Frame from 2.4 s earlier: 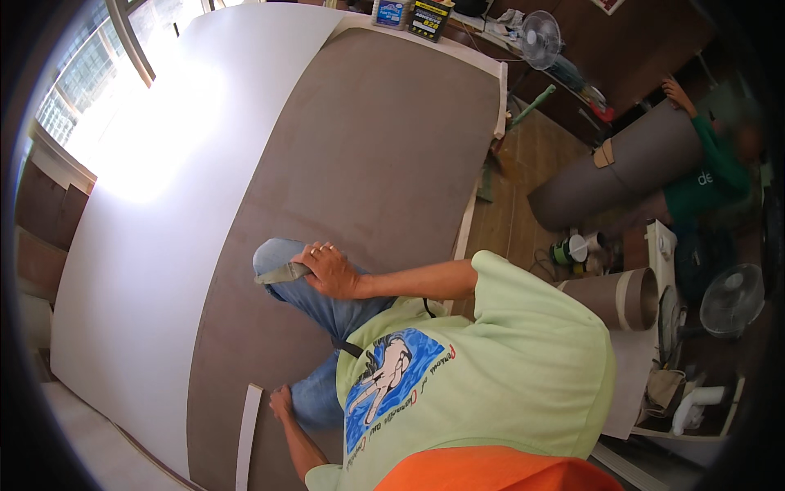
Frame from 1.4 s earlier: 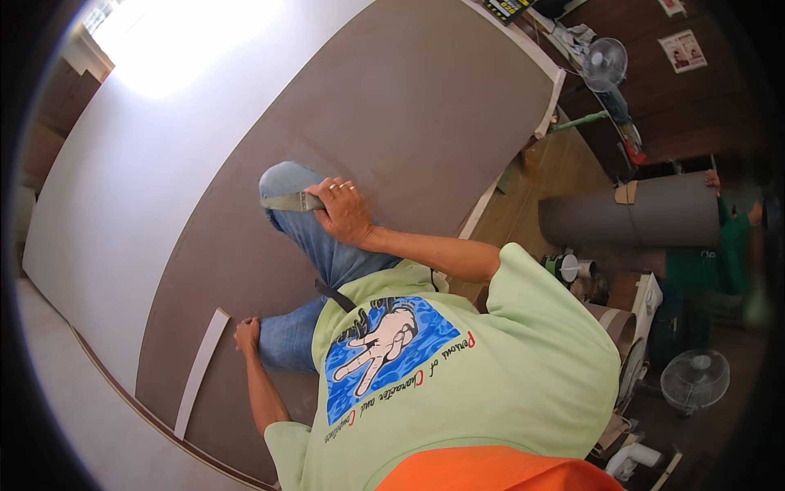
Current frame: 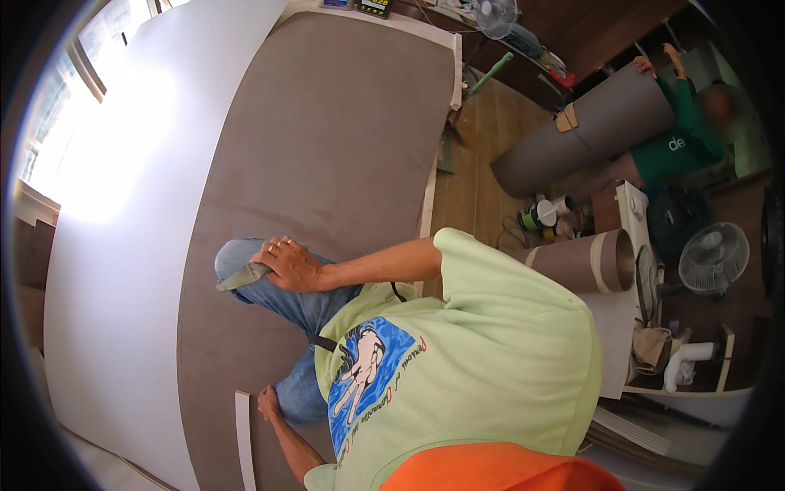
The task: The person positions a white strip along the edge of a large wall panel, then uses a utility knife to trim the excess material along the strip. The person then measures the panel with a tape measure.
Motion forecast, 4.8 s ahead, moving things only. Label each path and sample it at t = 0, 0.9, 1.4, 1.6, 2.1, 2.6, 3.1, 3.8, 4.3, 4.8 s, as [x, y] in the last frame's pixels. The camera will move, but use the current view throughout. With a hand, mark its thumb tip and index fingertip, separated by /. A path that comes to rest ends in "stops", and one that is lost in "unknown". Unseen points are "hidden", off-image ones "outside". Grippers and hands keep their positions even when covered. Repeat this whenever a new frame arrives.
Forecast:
flat-bladed utility knife: [249, 275] [253, 272] [258, 270] [259, 267] [263, 234] hidden hidden [252, 312] stops
left hand: [271, 389]/[269, 388] [272, 387]/[269, 388] [272, 387]/[270, 387] [271, 386]/[270, 386] [267, 403]/[264, 402] [340, 429]/[342, 429] [412, 402]/[413, 401] [440, 354]/[440, 356] [451, 327]/[451, 328] [475, 481]/[479, 480]
right hand: [271, 274]/[256, 257] [272, 269]/[257, 257] [275, 269]/[261, 256] [274, 269]/[260, 256] [266, 245]/[261, 231] [297, 277]/[304, 274] [255, 307]/[261, 305] [262, 312]/[251, 312] stops

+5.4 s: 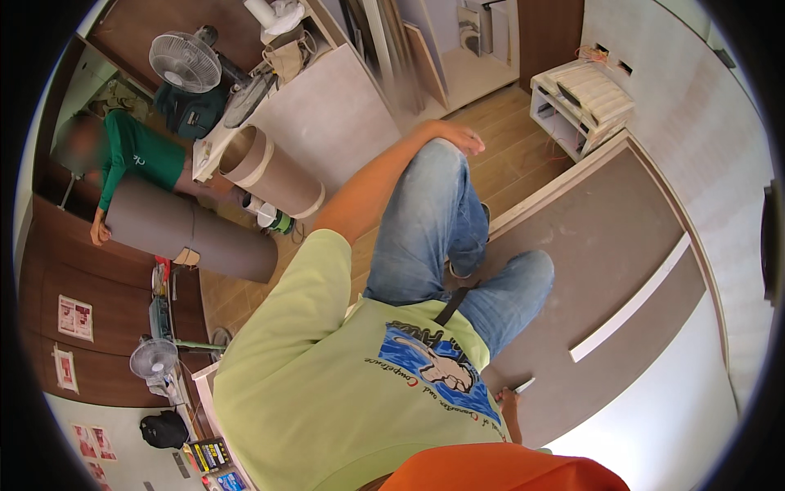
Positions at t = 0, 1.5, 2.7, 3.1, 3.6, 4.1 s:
left hand: [483, 150]/[482, 151] [482, 138]/[479, 137] stops

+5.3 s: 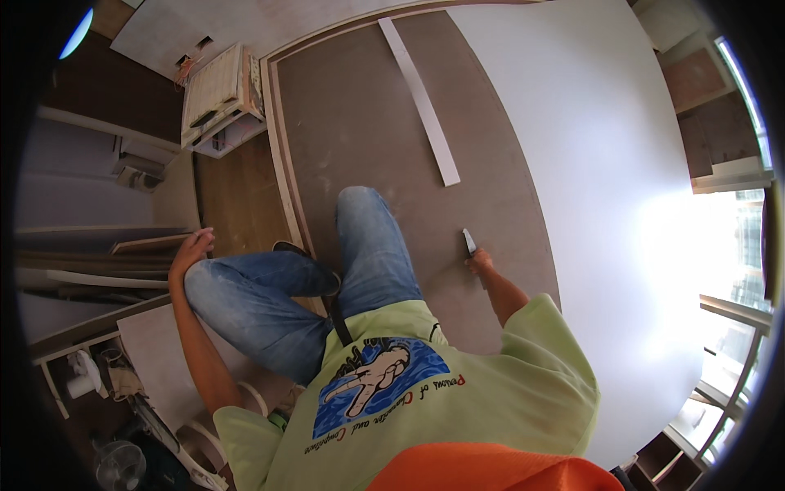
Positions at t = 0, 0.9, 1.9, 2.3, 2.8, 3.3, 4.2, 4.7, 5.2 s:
long white strip: [423, 99] [423, 99] [423, 99] [423, 99] [426, 90] [483, 190] [471, 208] stops
left hand: [208, 233]/[210, 230] [210, 223]/[212, 221] [213, 225]/[217, 224] [214, 227]/[217, 225] [214, 228]/[216, 226] [214, 225]/[217, 224] [217, 225]/[217, 225] [223, 197]/[223, 196] [201, 248]/[203, 250]
right hand: [464, 262]/[472, 257] [469, 262]/[479, 256] [466, 264]/[477, 258] [466, 262]/[480, 249] [451, 178]/[468, 169] [512, 306]/[526, 299] [388, 201]/[404, 190] [392, 192]/[393, 197] [404, 207]/[412, 186]

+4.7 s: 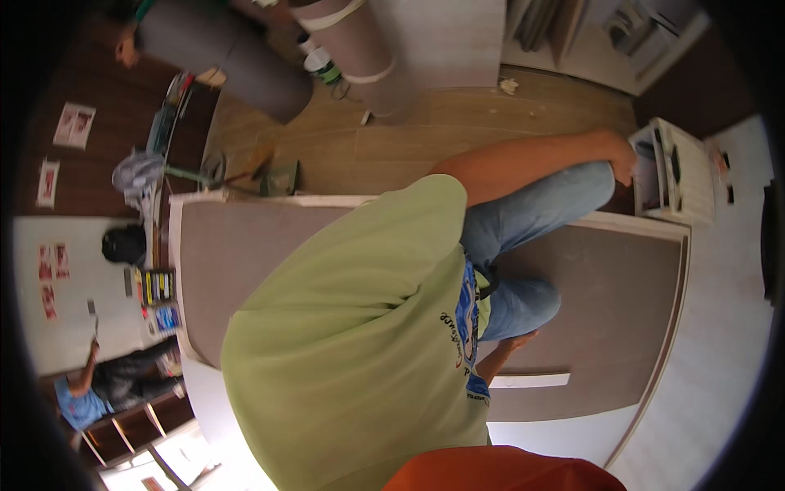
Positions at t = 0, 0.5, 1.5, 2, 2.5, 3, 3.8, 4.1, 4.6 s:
left hand: [621, 183]/[620, 174] [596, 143]/[588, 133] [528, 190]/[528, 183] [563, 168]/[564, 175] [588, 157]/[585, 167] [547, 180]/[543, 180] [371, 150]/[375, 154] [396, 172]/[401, 178] [406, 182]/[412, 183]
right hand: [541, 325]/[533, 314] [519, 313]/[530, 321] [459, 327]/[458, 329] [445, 249]/[431, 255] [443, 86]/[442, 84] [425, 99]/[420, 104] outside [290, 2]/[286, 5] [260, 112]/[255, 121]

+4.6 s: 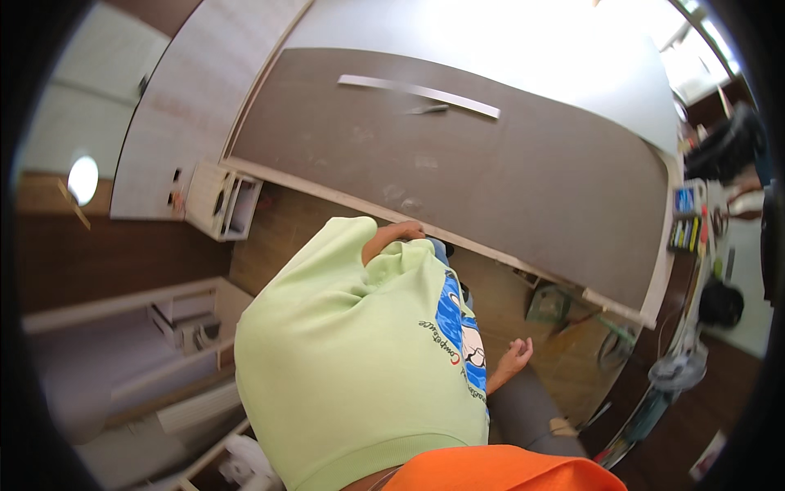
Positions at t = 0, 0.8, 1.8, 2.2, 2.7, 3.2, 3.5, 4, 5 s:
yellow and black tape measure: hidden hidden hidden hidden hidden hidden [180, 434] [239, 179] [241, 160]
left hand: [421, 240]/[420, 241] [404, 292]/[404, 290] [430, 315]/[427, 312] [269, 468]/[260, 468] outside outside [183, 416]/[177, 429] [242, 182]/[240, 174] [245, 76]/[251, 79]
right hand: [518, 340]/[527, 337] [551, 257]/[549, 258] [456, 217]/[458, 218] [487, 228]/[486, 228] [436, 247]/[440, 250] [330, 249]/[330, 245] [246, 269]/[253, 270] [234, 175]/[241, 173] [255, 163]/[260, 169]

